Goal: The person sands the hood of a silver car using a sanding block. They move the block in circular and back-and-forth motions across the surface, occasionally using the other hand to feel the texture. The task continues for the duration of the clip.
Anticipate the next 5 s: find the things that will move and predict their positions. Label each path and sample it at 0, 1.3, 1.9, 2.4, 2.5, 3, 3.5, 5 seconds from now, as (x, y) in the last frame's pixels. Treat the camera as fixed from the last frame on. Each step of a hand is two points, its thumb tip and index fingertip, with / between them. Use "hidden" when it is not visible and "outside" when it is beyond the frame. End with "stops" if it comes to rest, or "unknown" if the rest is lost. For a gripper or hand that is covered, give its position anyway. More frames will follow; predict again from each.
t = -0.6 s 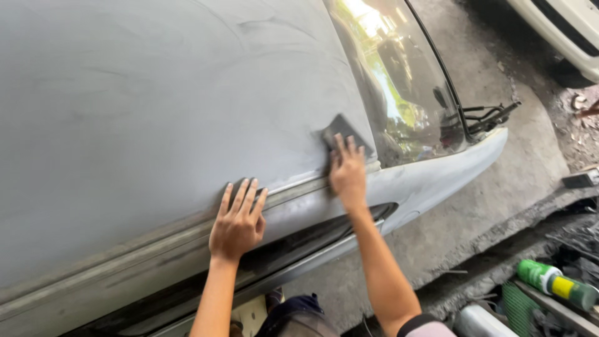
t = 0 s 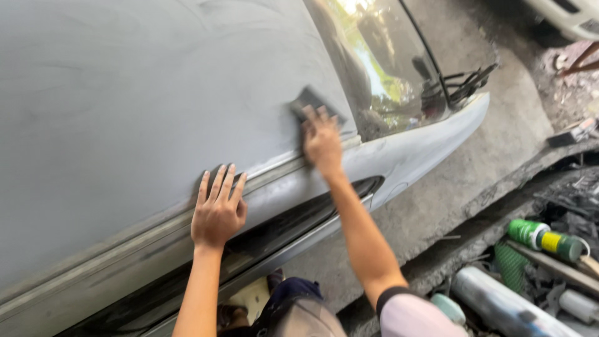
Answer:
dark gray sandpaper pad: (316, 110) (282, 144) (302, 123) (299, 131) (257, 156) (219, 175) (221, 161) (274, 126)
left hand: (237, 196)/(244, 174) (239, 201)/(245, 179) (234, 195)/(238, 169) (150, 203)/(150, 184) (137, 212)/(138, 192) stops
right hand: (306, 131)/(308, 113) (286, 163)/(282, 144) (285, 149)/(283, 128) (276, 153)/(274, 134) (253, 180)/(247, 160) (237, 193)/(222, 174) (234, 183)/(225, 163) (263, 150)/(256, 130)

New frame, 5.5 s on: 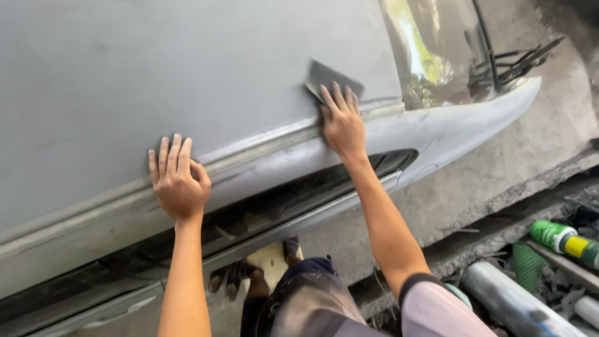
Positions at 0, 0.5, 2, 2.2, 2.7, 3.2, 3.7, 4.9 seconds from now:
dark gray sandpaper pad: (333, 86) (332, 92) (274, 117) (288, 75) (218, 120) (232, 102) (257, 112) (246, 107)
left hand: (186, 160)/(188, 140) (189, 158)/(190, 139) (184, 158)/(184, 139) (182, 158)/(182, 139) (184, 163)/(174, 132) (241, 122)/(250, 88) (284, 133)/(279, 103) (265, 133)/(260, 102)
right hand: (314, 110)/(312, 89) (308, 112)/(307, 91) (277, 140)/(272, 120) (289, 102)/(282, 82) (219, 153)/(207, 128) (287, 113)/(281, 95) (320, 103)/(315, 85) (316, 111)/(317, 89)

